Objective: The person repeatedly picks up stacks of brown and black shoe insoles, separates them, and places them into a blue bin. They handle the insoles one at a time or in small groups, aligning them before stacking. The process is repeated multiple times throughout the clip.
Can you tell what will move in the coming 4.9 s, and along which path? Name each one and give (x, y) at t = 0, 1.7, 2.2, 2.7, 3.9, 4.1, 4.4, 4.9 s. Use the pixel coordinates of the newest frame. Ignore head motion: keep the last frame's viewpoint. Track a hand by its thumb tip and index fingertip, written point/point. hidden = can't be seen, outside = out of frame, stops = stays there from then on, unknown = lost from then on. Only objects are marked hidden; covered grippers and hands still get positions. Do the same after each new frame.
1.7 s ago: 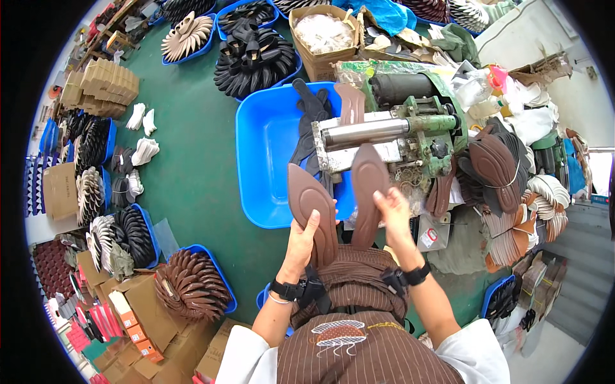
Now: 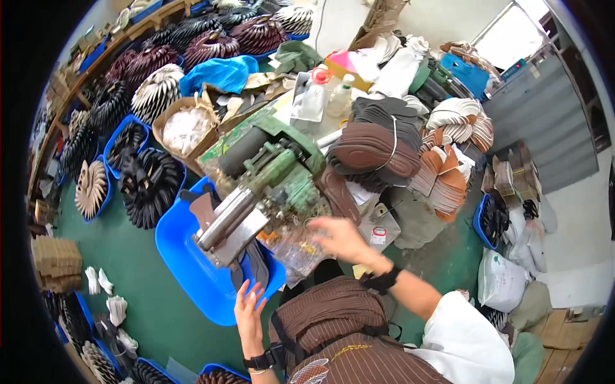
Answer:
stack of brown insoles: (377, 152) (390, 148) (279, 251) (248, 282) (239, 302) stops
left hand: (255, 293)/(249, 281) (379, 168)/(364, 166) (318, 263)/(292, 248) (256, 306)/(243, 287) (255, 310)/(245, 292) (260, 303)/(249, 286) (254, 303)/(247, 287) (256, 300)/(249, 283)
right hand: (318, 240)/(317, 222) (417, 152)/(397, 130) (309, 261)/(296, 232) (278, 276)/(276, 245) (260, 252)/(259, 251) (268, 270)/(269, 270) (257, 273)/(261, 273) (270, 271)/(273, 269)

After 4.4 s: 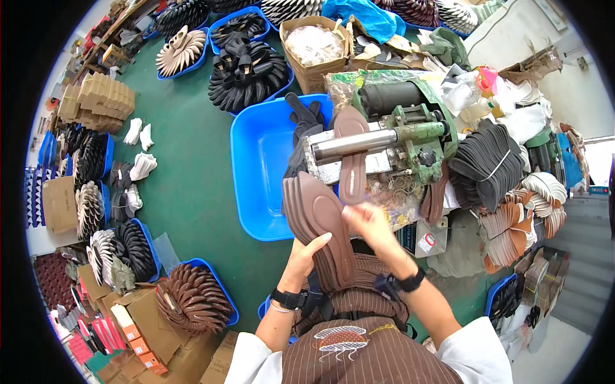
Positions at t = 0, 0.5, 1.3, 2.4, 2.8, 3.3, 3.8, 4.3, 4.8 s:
brown insole: hidden hidden hidden (363, 194) (337, 127) (337, 127) (337, 127) (337, 127) (294, 138)
pile of grey-backed insoles: (306, 125) (306, 125) (306, 125) (306, 125) (306, 125) (305, 154) (281, 151) (270, 171) (270, 171)
left hand: (327, 236)/(324, 216) (333, 234)/(331, 214) (318, 221)/(324, 206) (324, 217)/(322, 204) (244, 235)/(237, 225) (247, 248)/(241, 241) (238, 239)/(231, 233) (251, 226)/(243, 217) (229, 229)/(220, 220)
right hand: (348, 209)/(350, 211) (358, 214)/(359, 214) (359, 207)/(359, 207) (369, 192)/(365, 191) (344, 212)/(344, 212) (328, 174)/(351, 171) (296, 160)/(309, 154) (315, 152)/(345, 152) (281, 153)/(294, 149)

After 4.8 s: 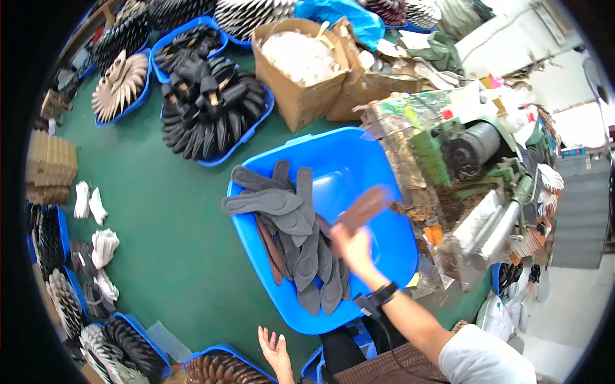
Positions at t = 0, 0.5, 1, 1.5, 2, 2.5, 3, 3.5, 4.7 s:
tied bundle of dark insoles: (529, 182) (529, 182) (514, 179) (537, 213) (528, 192) (528, 190) (542, 182) (520, 179) (530, 190)
thick stack of brown insoles: hidden hidden hidden hidden hidden hidden (547, 173) (556, 198) (505, 321)
left hand: (282, 339)/(259, 330) (327, 326)/(311, 312) (500, 278)/(494, 264) (530, 198)/(515, 181) (514, 184)/(497, 174) (514, 193)/(502, 183) (528, 199)/(522, 182) (522, 193)/(507, 169) (504, 334)/(459, 367)
right hand: (334, 231)/(343, 218) (463, 275)/(462, 271) (503, 187)/(488, 191) (528, 226)/(524, 215) (517, 198)/(533, 172) (514, 195)/(534, 171) (539, 187)/(557, 175) (576, 194)/(569, 185) (511, 332)/(514, 299)

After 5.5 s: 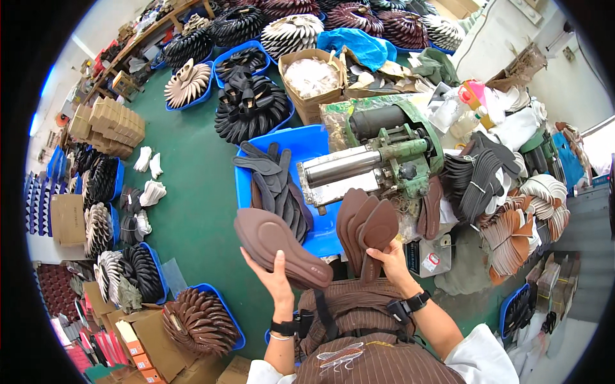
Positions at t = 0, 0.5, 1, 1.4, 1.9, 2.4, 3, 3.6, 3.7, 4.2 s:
thick stack of brown insoles: (279, 248) (276, 251) (284, 251) (298, 252) (317, 234) (283, 250) (308, 242) (295, 245) (292, 246) (304, 249)
few brown insoles: (366, 230) (364, 222) (360, 212) (353, 213) hidden hidden hidden hidden hidden hidden
brown insole: hidden hidden hidden hidden hidden (360, 207) (335, 161) hidden hidden hidden
few brown insoles: hidden hidden hidden hidden hidden hidden hidden (361, 221) (362, 220) (354, 202)
left hand: (280, 253)/(245, 247) (271, 254)/(246, 245) (269, 257)/(272, 245) (289, 256)/(279, 240) (320, 256)/(279, 234) (268, 251)/(264, 237) (309, 251)/(282, 237) (293, 254)/(280, 238) (285, 254)/(281, 239) (291, 258)/(294, 239)
right hand: (367, 250)/(370, 235) (367, 239)/(370, 222) (359, 224)/(361, 211) (351, 218)/(349, 215) (334, 258)/(349, 225) (356, 227)/(361, 211) (323, 258)/(329, 230) (359, 244)/(365, 217) (360, 237)/(363, 215) (351, 214)/(350, 211)

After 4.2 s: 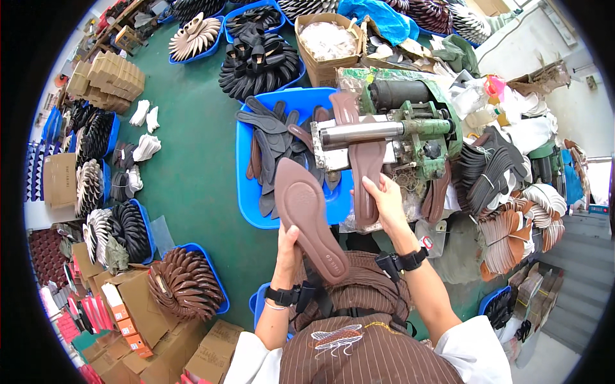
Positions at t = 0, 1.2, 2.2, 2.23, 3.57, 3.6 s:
left hand: (294, 227)/(297, 205) (296, 238)/(311, 206) (300, 231)/(300, 206) (300, 231)/(301, 207) (317, 225)/(315, 206) (319, 225)/(316, 205)
right hand: (362, 185)/(360, 181) (359, 198)/(361, 187) (363, 192)/(368, 176) (363, 186)/(368, 171) (361, 179)/(357, 177) (355, 183)/(351, 183)

